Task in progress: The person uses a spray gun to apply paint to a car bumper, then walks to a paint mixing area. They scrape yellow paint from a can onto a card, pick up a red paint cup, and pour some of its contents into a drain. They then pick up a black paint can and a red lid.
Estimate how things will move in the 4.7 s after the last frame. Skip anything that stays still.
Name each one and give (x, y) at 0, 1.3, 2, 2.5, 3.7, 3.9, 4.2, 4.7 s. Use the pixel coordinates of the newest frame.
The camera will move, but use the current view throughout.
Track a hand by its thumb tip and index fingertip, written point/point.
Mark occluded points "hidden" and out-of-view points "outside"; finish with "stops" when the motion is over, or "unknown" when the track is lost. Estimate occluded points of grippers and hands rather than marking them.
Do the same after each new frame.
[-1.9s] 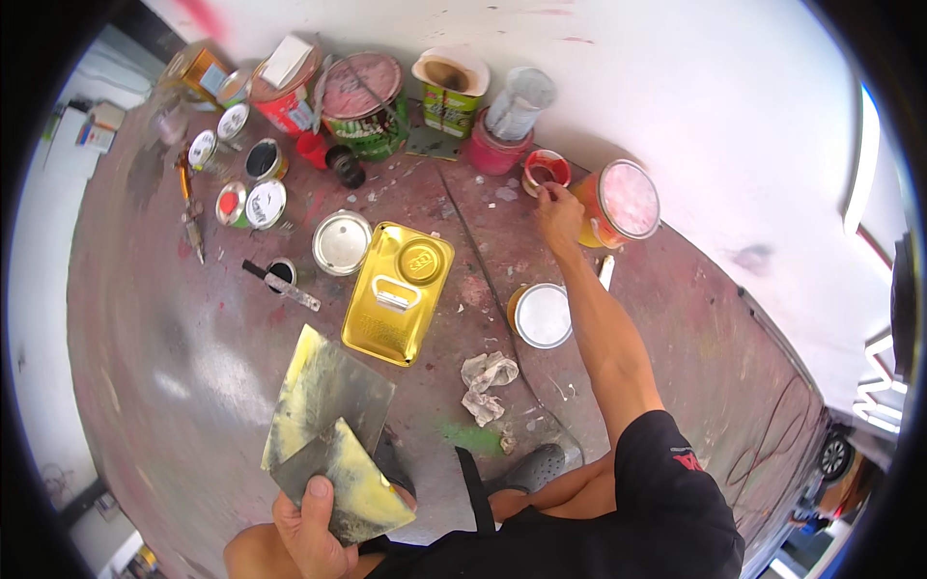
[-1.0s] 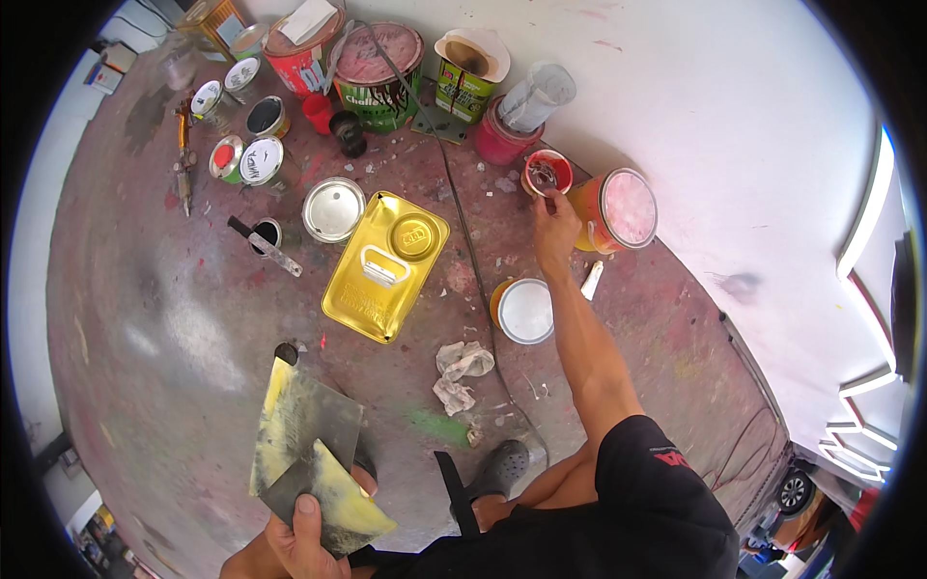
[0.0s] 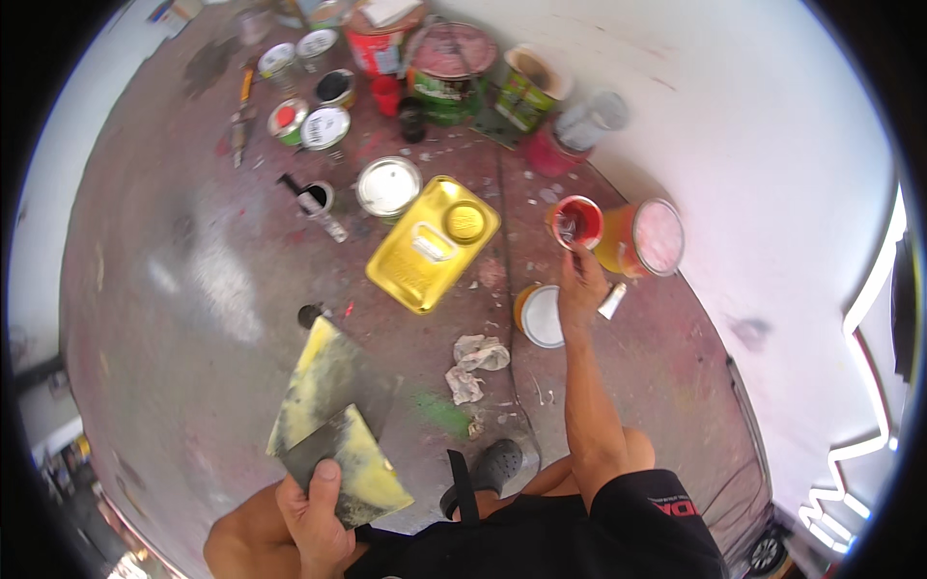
red paint cup: (577, 223) (560, 231) (563, 236) (606, 249) (702, 345) (711, 368) (696, 429) outside
yellow-stained putty spreader cards: (336, 423) (330, 440) (340, 429) (440, 407) (424, 332) stops
gray-stained plastic cup: (589, 120) (589, 120) (589, 120) (589, 120) (586, 109) (558, 85) (575, 128) (781, 512)
left hand: (324, 467)/(336, 448) (314, 480)/(330, 459) (313, 464)/(329, 447) (424, 411)/(388, 354) (594, 141)/(547, 90) (577, 125)/(524, 83) (584, 148)/(558, 106) (739, 515)/(763, 465)
right hand: (568, 253)/(574, 244) (558, 262)/(563, 252) (558, 266)/(563, 257) (604, 281)/(610, 270) (679, 386)/(693, 376) (676, 414)/(692, 401) (654, 462)/(662, 459) outside

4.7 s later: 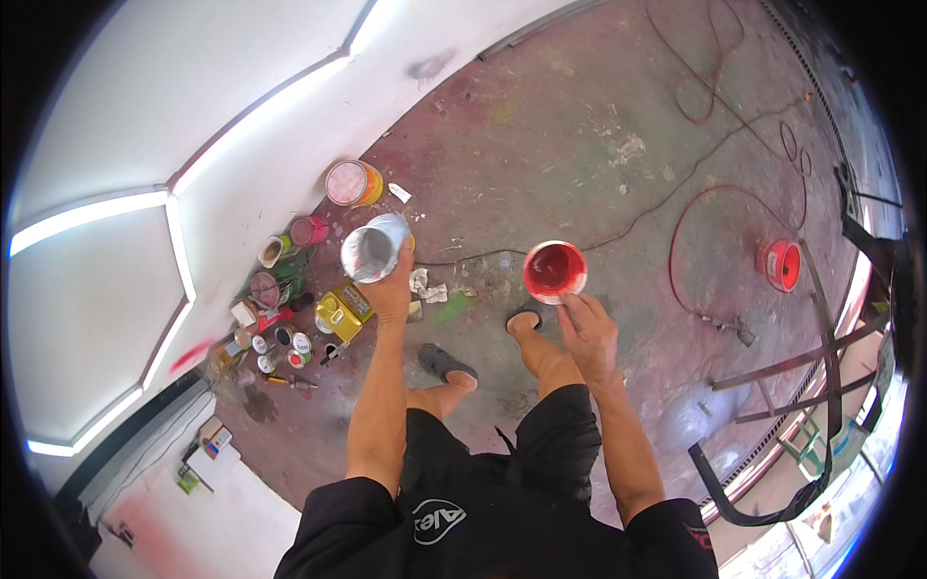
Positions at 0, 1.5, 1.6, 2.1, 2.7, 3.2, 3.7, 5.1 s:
red paint cup: (555, 272) (874, 209) (877, 201) hidden hidden hidden hidden (891, 275)
gray-stained plastic cup: (374, 249) (776, 23) (787, 28) (817, 55) hidden hidden hidden (890, 251)
left hand: (403, 245)/(375, 235) (787, 38)/(775, 18) (797, 43)/(786, 23) (824, 68)/(817, 54) unknown
right hand: (560, 309)/(563, 295) (870, 213)/(873, 215) (873, 205)/(876, 208) unknown

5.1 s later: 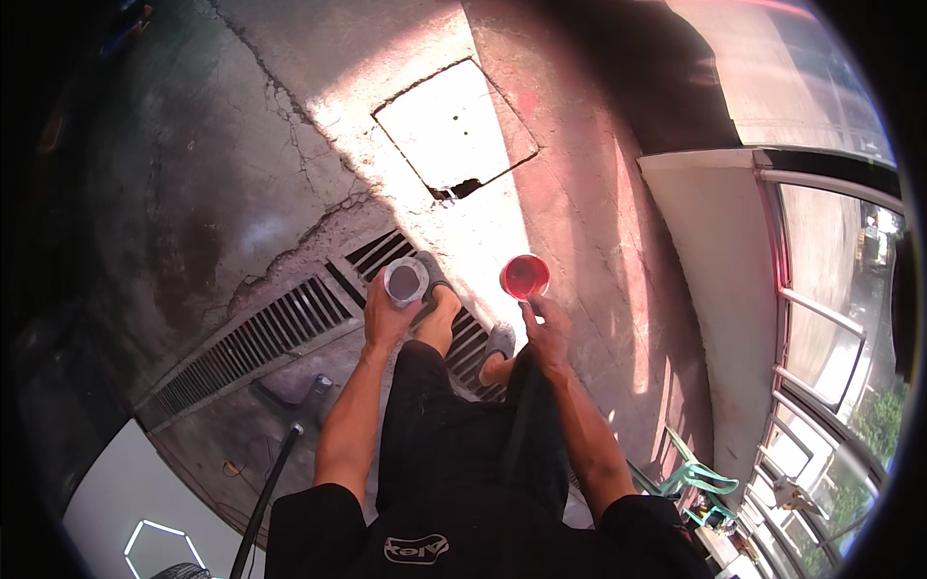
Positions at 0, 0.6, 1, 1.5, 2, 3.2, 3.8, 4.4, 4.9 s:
red paint cup: (524, 276) (498, 205) (493, 204) (484, 200) (472, 195) (470, 185) (468, 185) (467, 185) (470, 195)
gray-stained plastic cup: (404, 281) (449, 204) (452, 197) (449, 200) (448, 196) (446, 202) stops
left hand: (418, 296)/(390, 265) (450, 220)/(437, 203) (450, 219)/(435, 202) (452, 213)/(436, 198) (450, 211)/(436, 195) (456, 202)/(437, 205) (453, 200)/(446, 213) (454, 199)/(449, 214) (460, 209)/(438, 214)
right hand: (524, 304)/(529, 295) (503, 221)/(505, 215) (498, 219)/(498, 214) (490, 211)/(490, 207) (478, 197)/(478, 197) (461, 171)/(464, 172) (460, 172)/(464, 174) (459, 172)/(463, 172) (470, 185)/(472, 184)

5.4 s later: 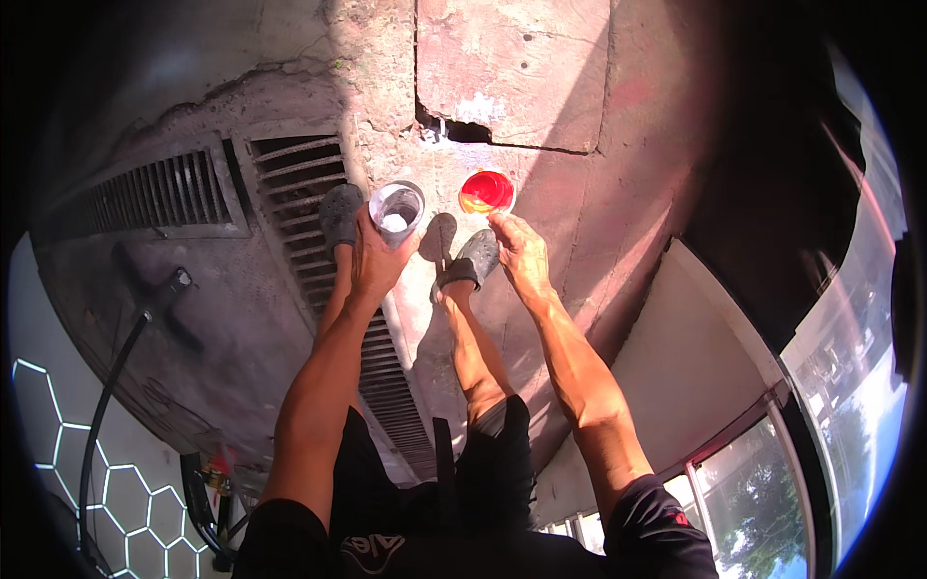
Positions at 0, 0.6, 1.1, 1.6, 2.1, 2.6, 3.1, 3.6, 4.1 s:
red paint cup: (487, 195) (578, 241) (604, 356) (405, 496) (365, 524) (397, 546) (417, 548) (438, 549) (445, 542)
gray-stained plastic cup: (395, 210) (278, 486) outside outside (507, 553) (489, 548) (480, 566) (488, 560) (504, 549)
left hand: (416, 231)/(375, 200) (329, 419)/(292, 411) (393, 539)/(380, 545) (447, 563)/(451, 563) (501, 540)/(514, 536) (483, 536)/(496, 532) (476, 554)/(486, 557) (484, 550)/(493, 551) (500, 542)/(509, 541)
right hand: (498, 234)/(491, 216) (587, 302)/(581, 277) (629, 374)/(621, 352) (417, 503)/(413, 488) (370, 526)/(367, 521) (398, 548)/(396, 546) (417, 549)/(416, 547) (438, 551)/(436, 549) (446, 543)/(444, 541)

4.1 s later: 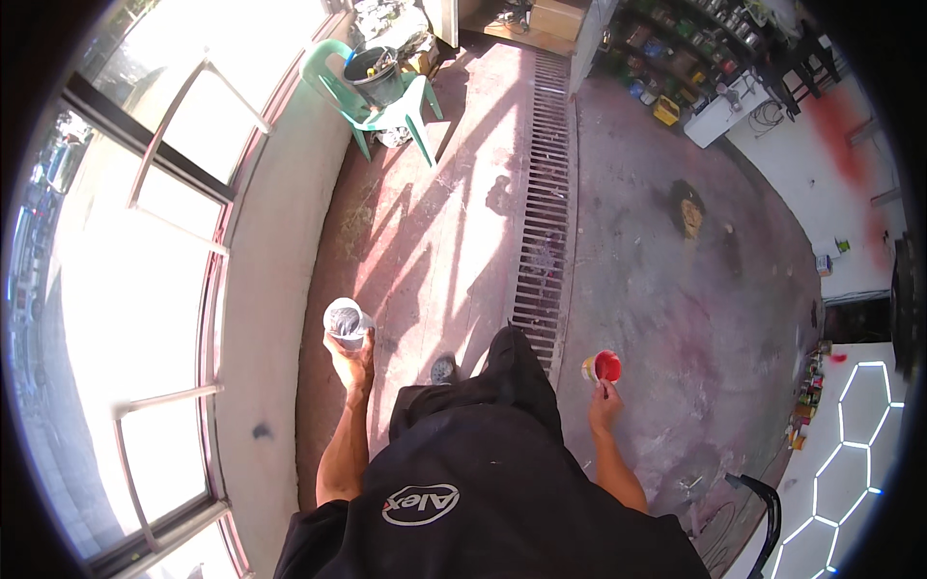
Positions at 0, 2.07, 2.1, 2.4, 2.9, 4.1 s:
red paint cup: (603, 368) (522, 63) (522, 64) (534, 59) (614, 104) (677, 358)
gray-stained plastic cup: (346, 321) (390, 46) (390, 46) (390, 46) hidden hidden
left hand: (368, 329)/(329, 324) (380, 71)/(371, 83) (388, 70)/(380, 83) (454, 74)/(448, 83) (487, 87)/(480, 92) (761, 269)/(758, 267)
right hand: (600, 382)/(601, 377) (522, 61)/(525, 65) (524, 61)/(526, 65) (534, 59)/(537, 64) (601, 108)/(606, 108) (680, 353)/(672, 355)

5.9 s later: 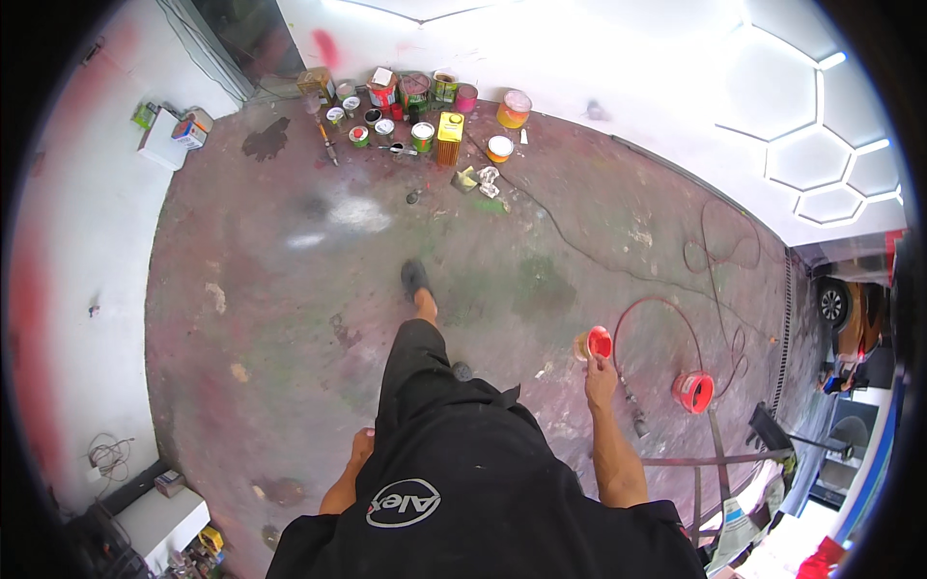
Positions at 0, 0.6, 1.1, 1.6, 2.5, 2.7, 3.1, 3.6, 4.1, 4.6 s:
red paint cup: (594, 345) (558, 185) (515, 128) (499, 114) (476, 103) stops
left hand: (375, 423)/(376, 430) (365, 175)/(361, 181) (428, 154)/(422, 159) (427, 138)/(423, 137) (437, 154)/(434, 161) (430, 152)/(428, 158) (432, 155)/(430, 160) (437, 155)/(436, 160) (434, 152)/(433, 153) (421, 143)/(419, 144)
right hand: (592, 358)/(593, 356) (558, 190)/(560, 195) (512, 128)/(514, 133) (495, 117)/(498, 119) (419, 116)/(434, 107) (413, 117)/(424, 112) (418, 117)/(424, 104) (420, 115)/(430, 106) (410, 114)/(422, 109) (408, 120)/(417, 115)

